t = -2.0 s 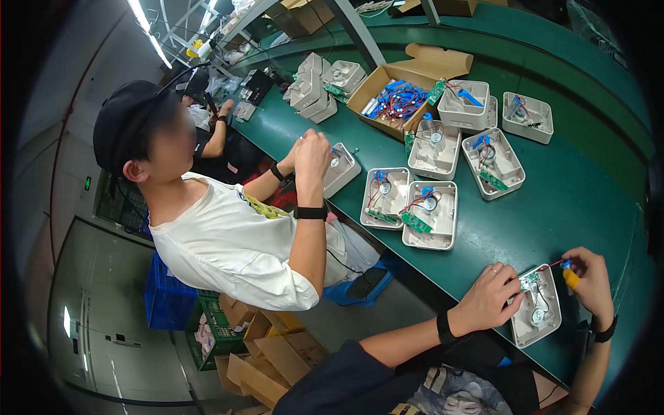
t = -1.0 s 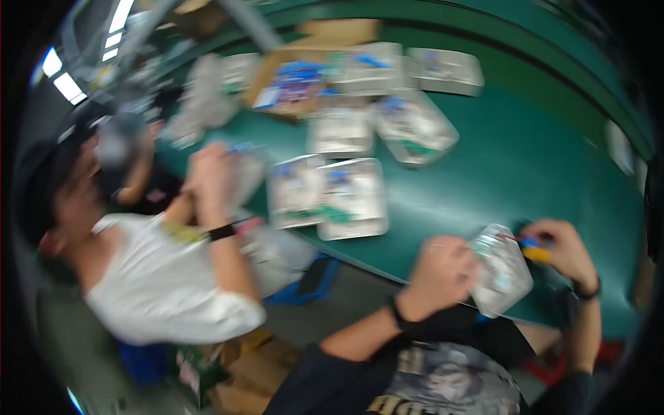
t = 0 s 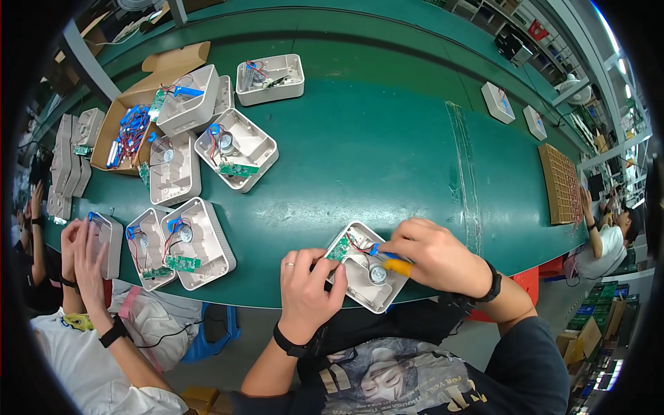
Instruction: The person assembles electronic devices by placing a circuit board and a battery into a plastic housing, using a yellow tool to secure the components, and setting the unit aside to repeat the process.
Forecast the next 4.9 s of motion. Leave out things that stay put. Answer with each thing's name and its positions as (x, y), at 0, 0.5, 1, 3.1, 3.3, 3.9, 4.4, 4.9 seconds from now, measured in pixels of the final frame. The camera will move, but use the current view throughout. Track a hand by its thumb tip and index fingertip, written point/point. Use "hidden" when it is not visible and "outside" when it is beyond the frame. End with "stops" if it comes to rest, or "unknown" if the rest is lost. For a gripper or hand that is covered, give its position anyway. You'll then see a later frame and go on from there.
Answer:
white plastic housing: (366, 268) (376, 270) (384, 267) (418, 63) stops
white plastic housing: (198, 243) (198, 243) (198, 243) (309, 261) (330, 270) (347, 261) (367, 277) (347, 322)
blue battery: (383, 252) (416, 264) (451, 257) (461, 78) stops
blue battery: (174, 224) (174, 224) (174, 224) (306, 223) (332, 229) (366, 231) (376, 242) (419, 242)
green circuit board: (183, 264) (183, 264) (183, 264) (292, 261) (314, 254) (315, 241) (335, 235) (345, 240)
left hand: (336, 268)/(332, 266) (376, 267)/(365, 257) (404, 246)/(398, 240) (326, 341)/(314, 329) (344, 350)/(338, 340) (352, 303)/(344, 291) (349, 288)/(341, 261) (303, 307)/(302, 293)
right hand: (389, 257)/(378, 243) (424, 281)/(412, 255) (435, 271)/(427, 244) (409, 139)/(398, 123) (360, 305)/(333, 270) (391, 263)/(389, 240) (386, 289)/(385, 259) (411, 281)/(414, 256)

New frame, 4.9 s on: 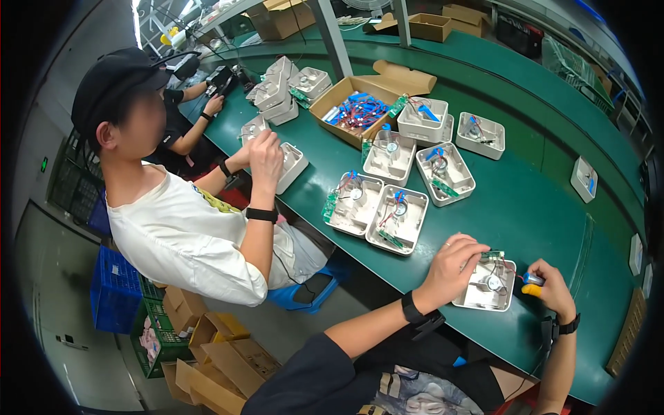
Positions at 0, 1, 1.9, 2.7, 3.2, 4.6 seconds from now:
white plastic housing: (486, 284) (483, 289) (507, 267) (505, 276) (502, 270) (512, 278)
blue battery: (532, 279) hidden (531, 249) stops
green circuit board: (492, 255) (495, 264) (519, 239) (503, 250) (510, 247) (511, 251)
left hand: (477, 255)/(484, 244) (485, 262)/(488, 257) (489, 269)/(493, 234) (495, 262)/(499, 245) (492, 259)/(497, 243) (501, 263)/(503, 255)
right hand: (523, 287)/(532, 274) (506, 279)/(507, 267) (530, 253)/(533, 245) (517, 262)/(516, 251) (518, 262)/(520, 250) (526, 265)/(524, 259)

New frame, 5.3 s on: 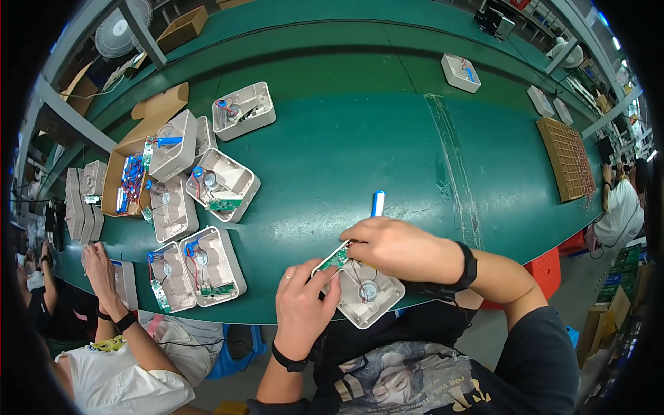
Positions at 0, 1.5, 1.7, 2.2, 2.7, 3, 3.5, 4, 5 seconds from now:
white plastic housing: (361, 286) (368, 278) (362, 278) (353, 282) (354, 283) (353, 283) (349, 280) (353, 283) (348, 287)
blue battery: (378, 204) (381, 226) (369, 258) (376, 263) (361, 286) (374, 287) (362, 288) (377, 262) (374, 268)
green circuit board: (336, 259) (342, 259) (337, 259) (327, 265) (332, 265) (331, 265) (326, 263) (325, 265) (318, 272)
left hand: (333, 279)/(332, 270) (341, 279)/(338, 272) (338, 278)/(334, 272) (327, 281)/(322, 276) (334, 283)/(328, 278) (332, 284)/(327, 277) (327, 282)/(323, 274) (325, 284)/(322, 275) (320, 291)/(319, 278)
right hand: (370, 255)/(360, 249) (397, 237)/(382, 225) (382, 265)/(370, 245) (370, 278)/(362, 255) (366, 301)/(356, 280) (369, 299)/(359, 274) (365, 302)/(343, 275) (361, 279)/(350, 259) (384, 290)/(372, 272)

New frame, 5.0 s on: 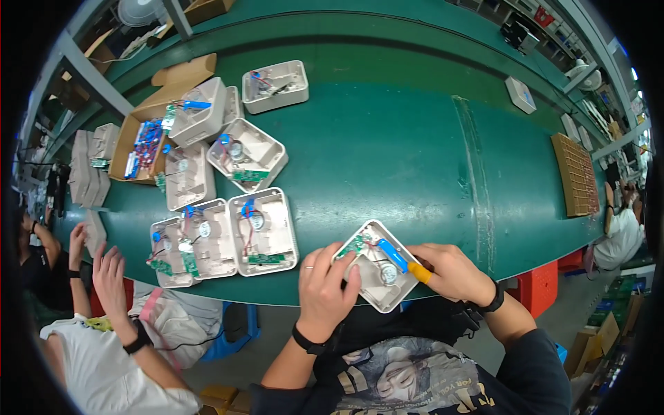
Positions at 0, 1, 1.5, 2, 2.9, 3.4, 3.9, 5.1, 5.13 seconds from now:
white plastic housing: (378, 267) (408, 56) (473, 66) stops
white plastic housing: (262, 231) (227, 252) (232, 272) (272, 289) (245, 300) (261, 227) (246, 263) (254, 276) (258, 271)
blue battery: (393, 254) (419, 57) (492, 55) stops
blue battery: (247, 209) (247, 209) (247, 209) (247, 209) (247, 209) (247, 209) (247, 209) (238, 261) (246, 256)
green circuit board: (266, 258) (235, 288) hidden hidden hidden hidden hidden hidden hidden
left hand: (353, 267)/(353, 254) (275, 294)/(259, 271) (280, 306)/(263, 285) (318, 311)/(320, 291) (295, 334)/(297, 318) (303, 274)/(310, 239) (284, 304)/(286, 285) (285, 337)/(284, 324) (290, 330)/(290, 316)
right hand: (416, 271)/(405, 252) (424, 61)/(418, 63) (490, 138)/(484, 119) (531, 245)/(538, 221) (445, 357)/(441, 353) (358, 256)/(356, 255) (364, 325)/(360, 319) (470, 274)/(472, 239) (470, 272)/(468, 238)

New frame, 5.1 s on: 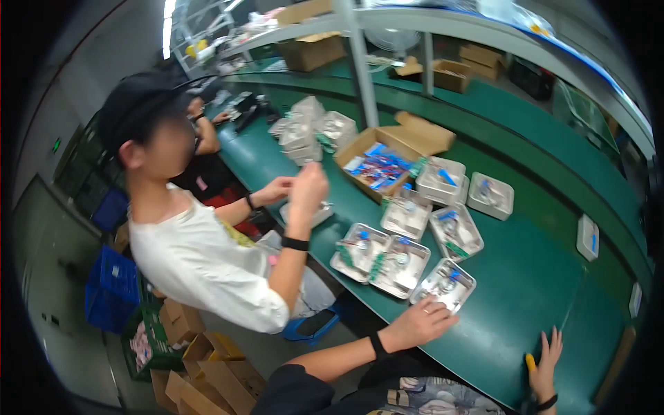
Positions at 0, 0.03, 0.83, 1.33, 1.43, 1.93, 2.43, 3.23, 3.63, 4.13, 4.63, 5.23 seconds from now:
white plastic housing: (444, 289) (445, 289) (504, 278) (511, 273) (515, 274) (515, 275) (515, 275) (519, 294) (526, 293) (531, 290) (525, 277) (527, 272)
blue battery: (453, 276) (454, 277) (503, 289) (526, 253) (527, 254) hidden hidden (528, 265) stops
green circuit board: hidden hidden (506, 262) (524, 252) (528, 252) (532, 250) (535, 251) (514, 273) (522, 271) (523, 269) (513, 264) (510, 264)
left hand: (441, 330)/(454, 319) (444, 328)/(457, 318) (499, 291)/(513, 286) (517, 266)/(516, 256) (522, 262)/(519, 254) (529, 252)/(525, 255) (528, 258)/(525, 249) (511, 282)/(511, 267) (517, 278)/(519, 271) (519, 277)/(521, 271) (510, 291)/(513, 271) (509, 294)/(512, 271)
right hand: (530, 356)/(543, 335) (532, 353)/(542, 333) (530, 286)/(527, 272) (552, 254)/(547, 245) (553, 250)/(549, 241) (552, 255)/(550, 247) (543, 264)/(544, 257) (530, 279)/(527, 273) (536, 276)/(537, 273) (538, 271)/(536, 266) (540, 273)/(538, 262) (530, 278)/(528, 268)

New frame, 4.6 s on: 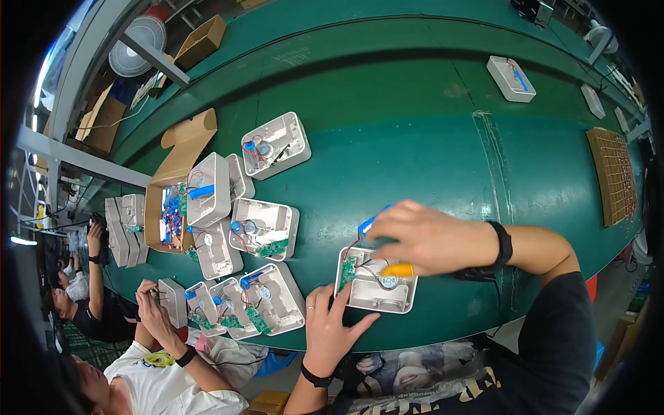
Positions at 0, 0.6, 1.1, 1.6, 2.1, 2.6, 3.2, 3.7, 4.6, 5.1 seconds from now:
white plastic housing: (377, 280) (373, 274) (374, 278) (365, 296) (340, 304) (329, 306) (326, 320) (341, 247) (386, 111) (386, 111)
white plastic housing: (274, 298) (274, 298) (274, 298) (274, 298) (274, 298) (274, 298) (274, 298) (295, 307) (356, 307) (358, 301)
blue battery: (371, 222) (371, 222) (362, 219) (362, 237) (338, 281) (325, 286) (336, 299) (358, 232) (405, 110) (405, 110)
blue battery: (245, 281) (245, 281) (245, 281) (245, 281) (245, 281) (245, 281) (245, 281) (266, 289) (377, 297) (369, 245)
green circuit board: (348, 272) (345, 271) (346, 273) (342, 281) (334, 285) (332, 288) (330, 297) (337, 213) hidden hidden
green circuit board: (257, 320) (257, 320) (257, 320) (257, 320) (257, 320) (257, 320) (257, 320) (274, 324) (332, 287) (336, 287)
left hand: (366, 309)/(349, 288) (370, 307)/(350, 283) (367, 309)/(348, 286) (361, 317)/(344, 295) (351, 319)/(335, 298) (350, 319)/(333, 298) (343, 330)/(324, 311) (315, 342)/(303, 334) (313, 314)/(305, 305) (322, 315)/(320, 312)
right hand: (394, 270)/(378, 258) (388, 276)/(375, 262) (387, 264)/(372, 254) (368, 241)/(355, 232) (366, 281)/(351, 271) (369, 280)/(343, 271) (403, 312)/(377, 289) (411, 236)/(407, 229) (374, 318)/(354, 304) (362, 271)/(343, 266)

